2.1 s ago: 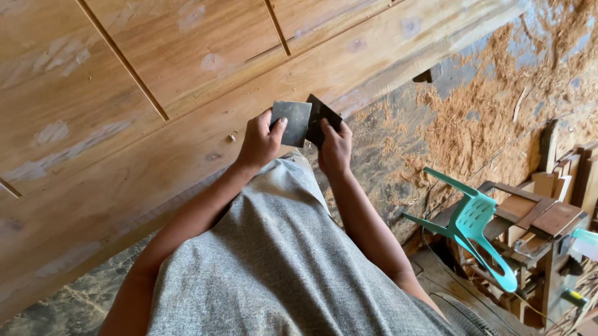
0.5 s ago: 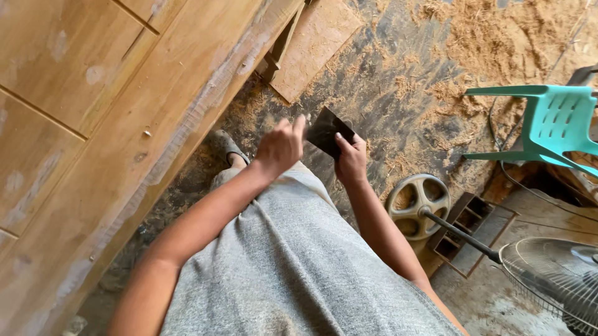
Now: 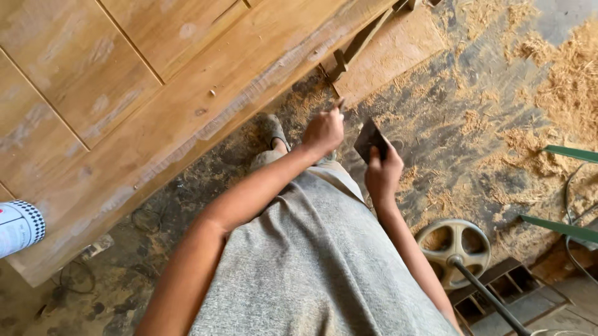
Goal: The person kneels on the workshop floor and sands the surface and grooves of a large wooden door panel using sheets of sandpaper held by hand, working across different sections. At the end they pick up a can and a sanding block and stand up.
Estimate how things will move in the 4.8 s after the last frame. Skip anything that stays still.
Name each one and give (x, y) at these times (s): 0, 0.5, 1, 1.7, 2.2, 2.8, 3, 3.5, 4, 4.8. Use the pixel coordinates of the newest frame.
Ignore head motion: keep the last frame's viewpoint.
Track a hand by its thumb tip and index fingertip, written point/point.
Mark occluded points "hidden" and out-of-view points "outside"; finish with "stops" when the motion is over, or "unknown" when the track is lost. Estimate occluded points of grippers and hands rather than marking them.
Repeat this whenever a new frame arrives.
grey metal scraper blade: (337, 105) (186, 72) (298, 96) (275, 101) (247, 86) (238, 77) (231, 69) (228, 70) (225, 73) (235, 68)
dark metal scraper blade: (371, 142) (380, 155) (361, 153) (336, 114) (299, 102) (310, 89) (294, 85) (245, 74) (212, 57) (223, 80)
left hand: (343, 116)/(344, 106) (192, 78)/(193, 62) (293, 102)/(294, 110) (268, 100)/(271, 103) (240, 91)/(246, 84) (230, 81)/(235, 80) (228, 80)/(233, 73) (229, 113)/(220, 92) (244, 121)/(232, 94) (243, 118)/(234, 92)
right hand: (372, 148)/(372, 137) (382, 155)/(383, 148) (363, 149)/(365, 143) (342, 113)/(343, 104) (305, 100)/(306, 92) (318, 81)/(319, 77) (297, 84)/(298, 78) (255, 83)/(249, 71) (220, 80)/(213, 65) (231, 89)/(224, 78)

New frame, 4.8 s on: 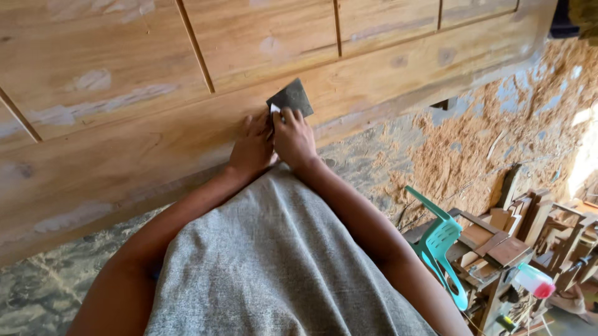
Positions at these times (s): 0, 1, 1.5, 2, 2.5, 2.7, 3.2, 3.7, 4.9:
grey metal scraper blade: (290, 101) (283, 100) (284, 102) (284, 101) (281, 103) (288, 98) (296, 104) (283, 108) (256, 102)
dark metal scraper blade: (275, 109) (291, 92) (295, 82) (295, 92) (292, 84) (282, 107) (326, 109) (324, 127) (274, 95)
left hand: (280, 153)/(279, 124) (278, 152)/(280, 119) (278, 152)/(281, 119) (279, 153)/(282, 120) (278, 153)/(281, 120) (280, 151)/(282, 118) (285, 114)/(294, 105) (286, 94)/(308, 86) (263, 151)/(260, 118)
right hand: (281, 122)/(277, 108) (294, 105)/(292, 96) (300, 102)/(296, 97) (301, 104)/(297, 95) (292, 109)/(291, 101) (286, 116)/(286, 110) (325, 107)/(321, 101) (324, 132)/(322, 125) (279, 122)/(274, 110)

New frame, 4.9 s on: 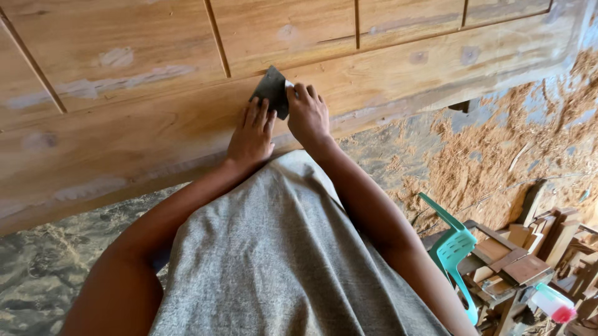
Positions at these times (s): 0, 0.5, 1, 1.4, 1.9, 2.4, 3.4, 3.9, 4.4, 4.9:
grey metal scraper blade: (271, 92) (278, 89) (271, 90) (273, 80) (266, 87) (275, 81) (283, 95) stops
dark metal scraper blade: (289, 85) (286, 101) (282, 81) (269, 90) (272, 67) (342, 110) (330, 118) (270, 113) (265, 101) (264, 96)
left hand: (274, 142)/(274, 108) (272, 141)/(273, 108) (271, 140)/(274, 109) (270, 137)/(273, 109) (271, 141)/(273, 109) (282, 103)/(294, 93) (269, 115)/(279, 110) (266, 144)/(270, 123) stops
right hand: (292, 113)/(288, 100) (291, 118)/(285, 108) (288, 109)/(282, 97) (273, 97)/(266, 86) (278, 92)/(273, 80) (340, 111)/(338, 101) (328, 124)/(326, 112) (281, 130)/(275, 117) (275, 119)/(269, 107) (273, 115)/(269, 108)

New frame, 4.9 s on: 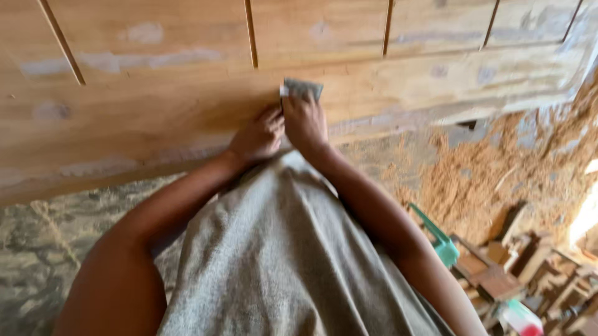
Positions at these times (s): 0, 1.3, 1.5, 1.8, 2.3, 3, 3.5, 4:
dark metal scraper blade: (284, 91) (285, 88) (284, 90) (285, 86) (287, 86) (286, 119) (283, 111) (284, 111)
left hand: (282, 137)/(286, 122) (282, 137)/(288, 119) (283, 138)/(289, 120) (282, 148)/(287, 130) (282, 136)/(286, 120) (273, 145)/(279, 122) stops
right hand: (291, 112)/(288, 104) (289, 105)/(288, 98) (289, 105)/(287, 98) (289, 102)/(287, 97) (291, 101)/(290, 94) (289, 141)/(286, 123) (288, 136)/(285, 117) (287, 131)/(285, 114)

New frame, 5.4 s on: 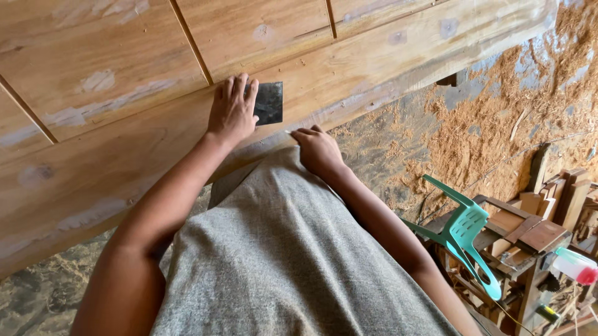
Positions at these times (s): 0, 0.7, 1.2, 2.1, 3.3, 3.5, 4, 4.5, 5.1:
grey metal scraper blade: (267, 103) (265, 101) (282, 105) (287, 104) (286, 97) (284, 96) (280, 107) (278, 121) (276, 121)
dark metal scraper blade: (290, 133) (309, 134) (296, 106) (271, 115) (272, 98) (270, 96) (287, 88) (355, 148) (359, 125)
left hand: (256, 117)/(253, 81) (254, 116)/(245, 74) (277, 119)/(261, 112) (271, 149)/(275, 127) (267, 144)/(277, 125) (269, 145)/(277, 126) (273, 142)/(276, 123) (283, 108)/(310, 105) (271, 116)/(292, 106)
right hand: (301, 140)/(291, 132) (313, 140)/(307, 132) (305, 121)/(300, 108) (282, 131)/(272, 116) (281, 117)/(274, 107) (281, 120)/(275, 112) (297, 106)/(290, 93) (364, 141)/(362, 141) (370, 107)/(366, 118)

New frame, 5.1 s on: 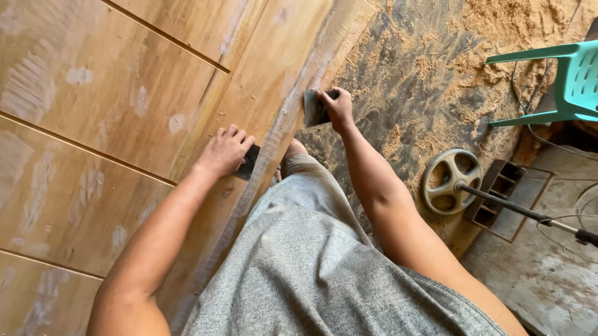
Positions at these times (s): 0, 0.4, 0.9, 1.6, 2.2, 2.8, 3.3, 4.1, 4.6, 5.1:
grey metal scraper blade: (248, 162) (248, 164) (244, 161) (246, 162) (241, 160) (232, 165) (220, 157) (241, 167) (292, 110) (264, 137)
dark metal scraper blade: (317, 107) (339, 110) (352, 116) (346, 116) (274, 128) (250, 129) (247, 128) (246, 128) (246, 128) (238, 131)
left hand: (242, 161)/(249, 142) (237, 155)/(249, 139) (230, 156)/(241, 140) (237, 153)/(250, 133) (228, 154)/(234, 136) (221, 159)/(227, 134) (207, 153)/(212, 129) (240, 154)/(240, 146) (251, 150)/(229, 139) (251, 148)/(227, 137)
right hand: (311, 86)/(319, 96) (335, 104)/(339, 98) (354, 117)/(350, 120) (348, 111)/(345, 108) (282, 124)/(279, 118) (269, 125)/(271, 111) (264, 136)/(265, 124) (246, 163)/(247, 160) (295, 114)/(294, 109) (264, 140)/(261, 134)

